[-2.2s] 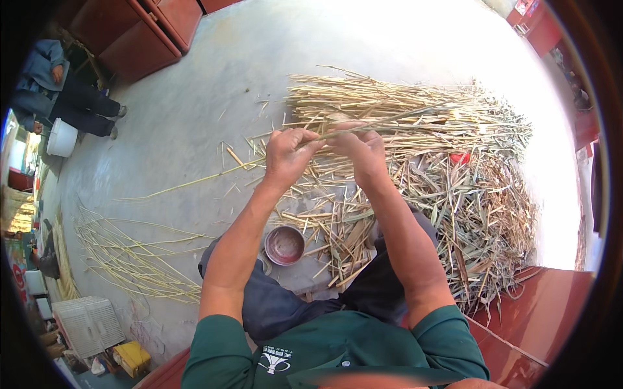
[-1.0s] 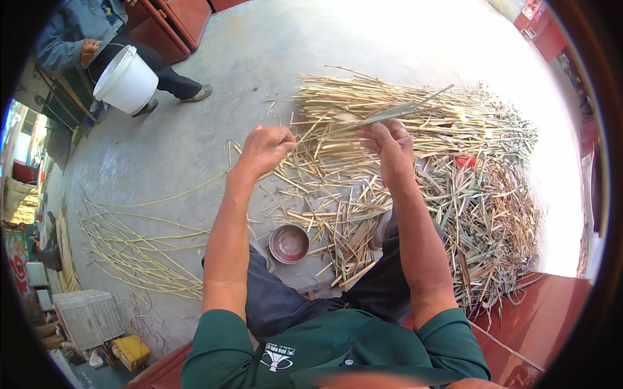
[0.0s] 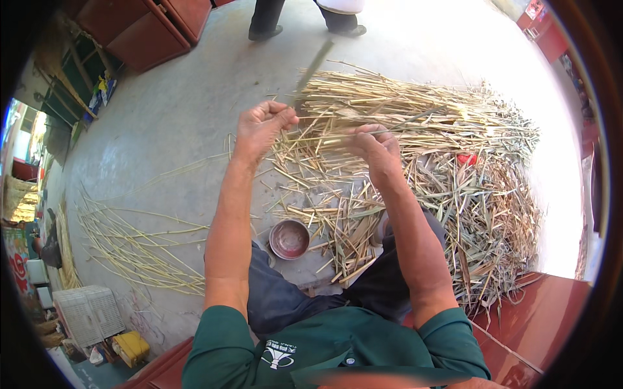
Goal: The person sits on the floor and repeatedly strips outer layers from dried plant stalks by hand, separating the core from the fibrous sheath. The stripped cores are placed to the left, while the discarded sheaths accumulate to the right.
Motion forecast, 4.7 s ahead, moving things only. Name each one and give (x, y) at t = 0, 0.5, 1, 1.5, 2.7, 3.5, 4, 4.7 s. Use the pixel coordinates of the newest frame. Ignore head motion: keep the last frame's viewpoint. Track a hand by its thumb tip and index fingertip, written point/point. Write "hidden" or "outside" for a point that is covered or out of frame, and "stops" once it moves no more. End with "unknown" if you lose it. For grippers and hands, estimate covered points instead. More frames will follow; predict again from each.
thin dried reed stalk: (232, 154) (239, 157) (242, 167) (241, 153) (205, 160) (149, 197) (155, 221) hidden
left hand: (294, 111)/(291, 111) (306, 140)/(304, 139) (312, 148)/(311, 146) (322, 142)/(315, 139) (310, 149)/(305, 148) (206, 201)/(202, 202) (173, 270)/(168, 260) (268, 224)/(267, 209)
right hand: (358, 134)/(357, 130) (373, 124)/(370, 121) (350, 133)/(354, 130) (367, 132)/(376, 127) (318, 154)/(313, 145) (403, 115)/(402, 117) (418, 127)/(411, 128) (293, 255)/(293, 252)

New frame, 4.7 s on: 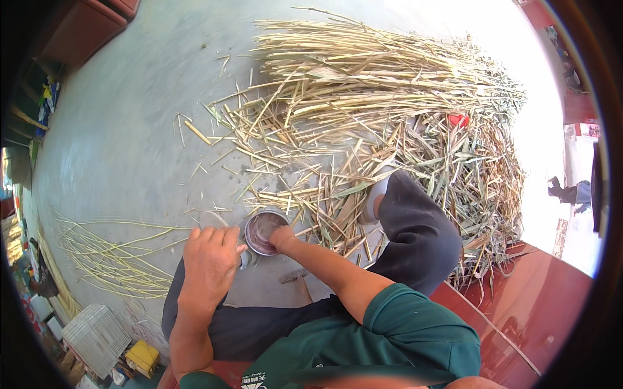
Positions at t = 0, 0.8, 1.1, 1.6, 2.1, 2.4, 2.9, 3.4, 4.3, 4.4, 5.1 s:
long leafy reed stalk: hidden hidden hidden (386, 109) (389, 132) (382, 128) (387, 130) (366, 152) (304, 117) (300, 109) (325, 109)
left hand: (240, 251)/(234, 233) (246, 240)/(241, 220) (251, 238)/(244, 219) (250, 239)/(244, 218) (253, 240)/(248, 220) (256, 238)/(250, 219) (259, 210)/(253, 185) (270, 191)/(259, 182) (201, 161)/(191, 160) (182, 153)/(173, 155) (218, 164)/(201, 166)
right hand: (274, 242)/(273, 238) (366, 110)/(368, 109) (370, 105)/(374, 106) (383, 121)/(382, 113) (394, 137)/(391, 135) (384, 128)/(380, 125) (370, 135)/(375, 135) (313, 170)/(317, 159) (340, 91)/(329, 92) (341, 91)/(331, 94) (341, 92)/(332, 100)

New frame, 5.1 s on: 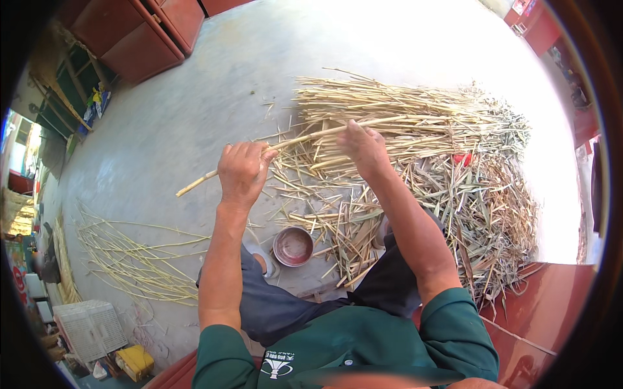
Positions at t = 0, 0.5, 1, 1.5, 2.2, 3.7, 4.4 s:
long leafy reed stalk: (341, 128) (333, 125) (327, 132) (330, 131) (328, 138) (299, 138) (316, 143)
left hand: (276, 153)/(265, 153) (270, 156)/(257, 161) (270, 158)/(257, 161) (270, 157)/(256, 163) (270, 164)/(261, 165) (240, 171)/(230, 165) (290, 157)/(282, 157)
right hand: (352, 121)/(347, 128) (347, 120)/(339, 118) (328, 134)/(319, 130) (346, 120)/(340, 119) (357, 112)/(353, 131) (360, 117)/(359, 125) (350, 129)/(341, 129)

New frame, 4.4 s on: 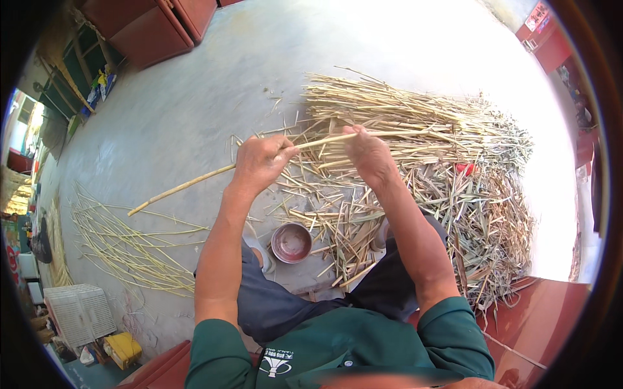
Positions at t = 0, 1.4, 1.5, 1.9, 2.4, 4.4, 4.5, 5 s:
long leafy reed stalk: (326, 140) (315, 149) (307, 155) (307, 147) (310, 144) (305, 138) (295, 136) (296, 153)
left hand: (299, 152)/(290, 151) (300, 149)/(294, 147) (281, 129)/(276, 128) (286, 150)/(276, 143) (281, 154)/(273, 151) (305, 145)/(297, 144) (275, 146)/(270, 146) (323, 151)/(316, 149)
right hand: (360, 129)/(351, 129) (354, 141)/(346, 144) (353, 143)/(345, 147) (356, 138)/(347, 142) (383, 133)/(376, 138) (391, 118)/(387, 126) (408, 114)/(405, 122) (381, 125)/(375, 124)

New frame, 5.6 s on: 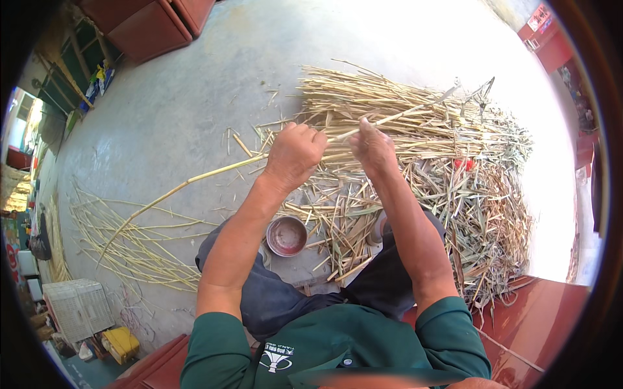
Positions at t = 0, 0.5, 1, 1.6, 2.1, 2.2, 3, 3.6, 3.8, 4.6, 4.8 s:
long leafy reed stalk: (292, 149) (276, 139) (293, 132) (301, 136) (304, 139) (309, 140) (299, 127) (300, 131) (303, 133) (301, 143) (296, 148)
left hand: (325, 146)/(318, 145) (282, 146)/(275, 144) (298, 133)/(289, 133) (304, 141)/(295, 139) (334, 139)/(328, 133) (326, 127)/(319, 124) (312, 122)/(309, 122) (317, 134)/(313, 130) (335, 141)/(332, 133) (307, 112)/(299, 108) (349, 138)/(347, 130)
right hand: (365, 120)/(361, 129) (391, 113)/(387, 117) (376, 124)/(370, 128) (384, 118)/(379, 119) (370, 125)/(364, 126) (370, 126)/(365, 127) (378, 122)/(375, 120) (396, 118)/(388, 122) (384, 123)/(375, 125) (374, 132)/(365, 133) (369, 129)/(360, 133)

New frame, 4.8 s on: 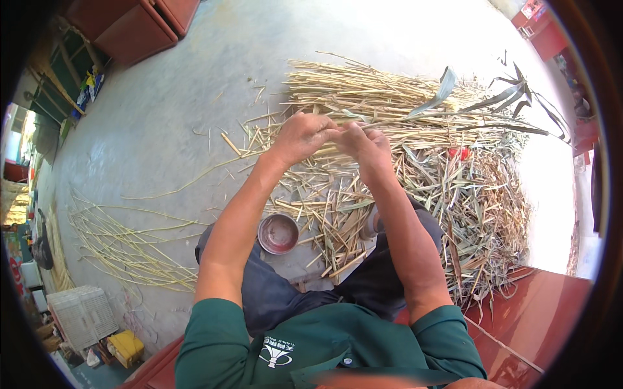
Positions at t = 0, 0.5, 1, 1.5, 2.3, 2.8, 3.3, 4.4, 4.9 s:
long leafy reed stalk: (277, 147) (273, 133) (271, 139) (267, 156) (259, 145) (257, 144) (257, 146) (256, 143) (212, 148)
left hand: (332, 133)/(330, 125) (302, 129)/(301, 124) (334, 128)/(332, 129) (288, 96)/(282, 98) (323, 131)/(320, 128) (333, 128)/(330, 123) (327, 118)/(324, 116) (313, 136)/(310, 133) (284, 144)/(278, 141)
right hand: (353, 123)/(343, 127) (392, 109)/(385, 114) (362, 123)/(357, 119) (355, 131)/(351, 129) (363, 116)/(360, 114) (364, 119)/(357, 113) (366, 113)/(359, 116) (365, 120)/(360, 122) (467, 131)/(460, 127)

